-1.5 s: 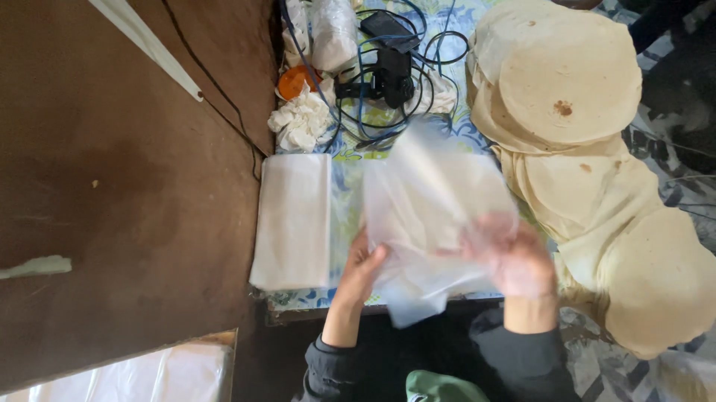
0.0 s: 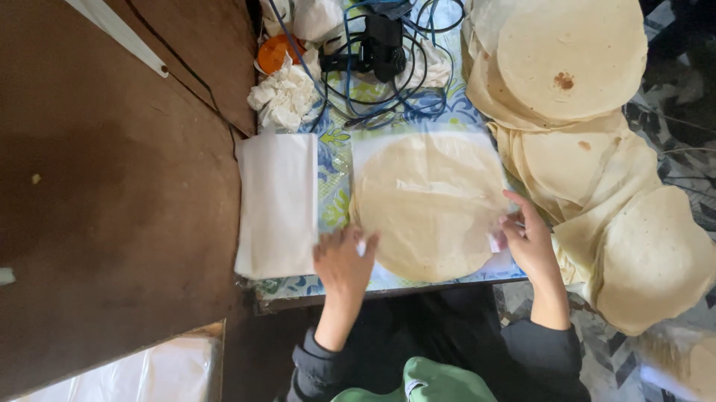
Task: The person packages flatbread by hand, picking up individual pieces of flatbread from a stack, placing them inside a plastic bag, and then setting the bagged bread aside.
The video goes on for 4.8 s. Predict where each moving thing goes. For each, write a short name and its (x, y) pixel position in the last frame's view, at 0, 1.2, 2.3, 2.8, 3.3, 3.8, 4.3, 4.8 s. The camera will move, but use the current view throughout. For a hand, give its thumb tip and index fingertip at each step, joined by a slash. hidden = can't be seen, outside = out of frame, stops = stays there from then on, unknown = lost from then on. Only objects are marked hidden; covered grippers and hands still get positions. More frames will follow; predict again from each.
left hand: (371, 231)/(352, 232) (387, 256)/(389, 238) (392, 261)/(390, 242) (392, 262)/(390, 243) (393, 263)/(391, 243) (392, 264)/(390, 243) (393, 262)/(391, 242) (398, 261)/(395, 239)
right hand: (502, 224)/(505, 195) (570, 238)/(623, 212) (670, 256)/(669, 248) (645, 245)/(649, 248) (616, 242)/(635, 235) (686, 267)/(692, 256) (656, 256)/(682, 247) (653, 268)/(667, 262)

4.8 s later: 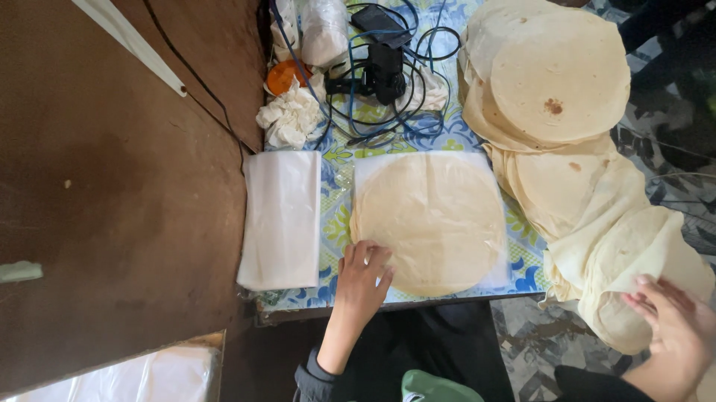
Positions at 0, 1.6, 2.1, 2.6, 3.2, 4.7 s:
round flatbread: (647, 274) (498, 340) (417, 227) (427, 220) stops
clear plastic sheet: hidden hidden hidden hidden (286, 215) (424, 203)
left hand: (392, 272)/(389, 251) (475, 327)/(492, 289) (362, 232)/(348, 229) (360, 219)/(355, 218) (310, 241)/(296, 230) (374, 202)/(364, 212)

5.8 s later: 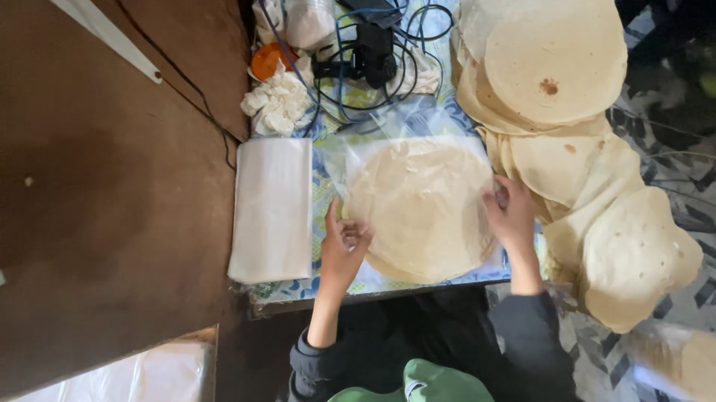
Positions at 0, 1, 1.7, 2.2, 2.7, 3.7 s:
round flatbread with brown spots: (639, 258) (639, 258) (639, 258) (642, 254) (637, 247) (658, 246)
left hand: (370, 232)/(334, 199) (366, 250)/(360, 216) (393, 240)/(396, 223) (396, 238)/(397, 222) (415, 235)/(404, 212) (608, 276)/(602, 229)
right hand: (485, 194)/(496, 178) (499, 238)/(507, 208) (602, 225)/(614, 213) (620, 241)/(626, 235) (596, 239)/(607, 232) (615, 237)/(620, 229)

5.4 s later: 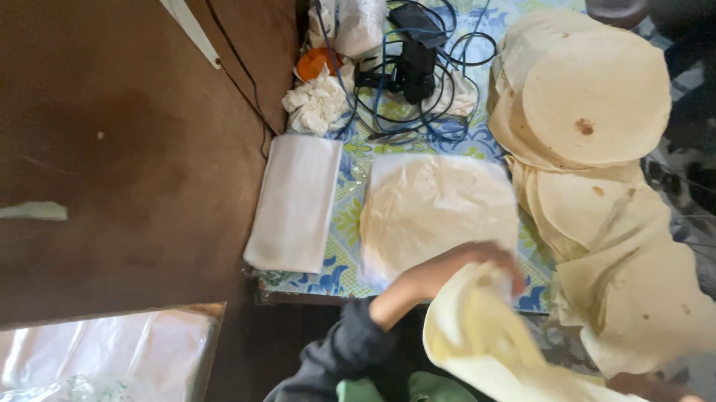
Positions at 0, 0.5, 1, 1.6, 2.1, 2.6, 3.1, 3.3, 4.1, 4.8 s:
round flatbread with brown spots: (498, 341) (439, 223) (436, 224) (428, 226) stops
clear plastic sheet: hidden hidden hidden (282, 200) (287, 199) (316, 204) (350, 191) (352, 192) (364, 215) (366, 217)
left hand: (504, 308)/(520, 286) (375, 220)/(372, 223) (371, 220)/(361, 220) (306, 231)/(283, 215) (319, 232)/(311, 215) (324, 230)/(305, 207) (358, 241)/(346, 236) (368, 247)/(346, 239) (280, 223)/(287, 210) (340, 236)/(336, 214)

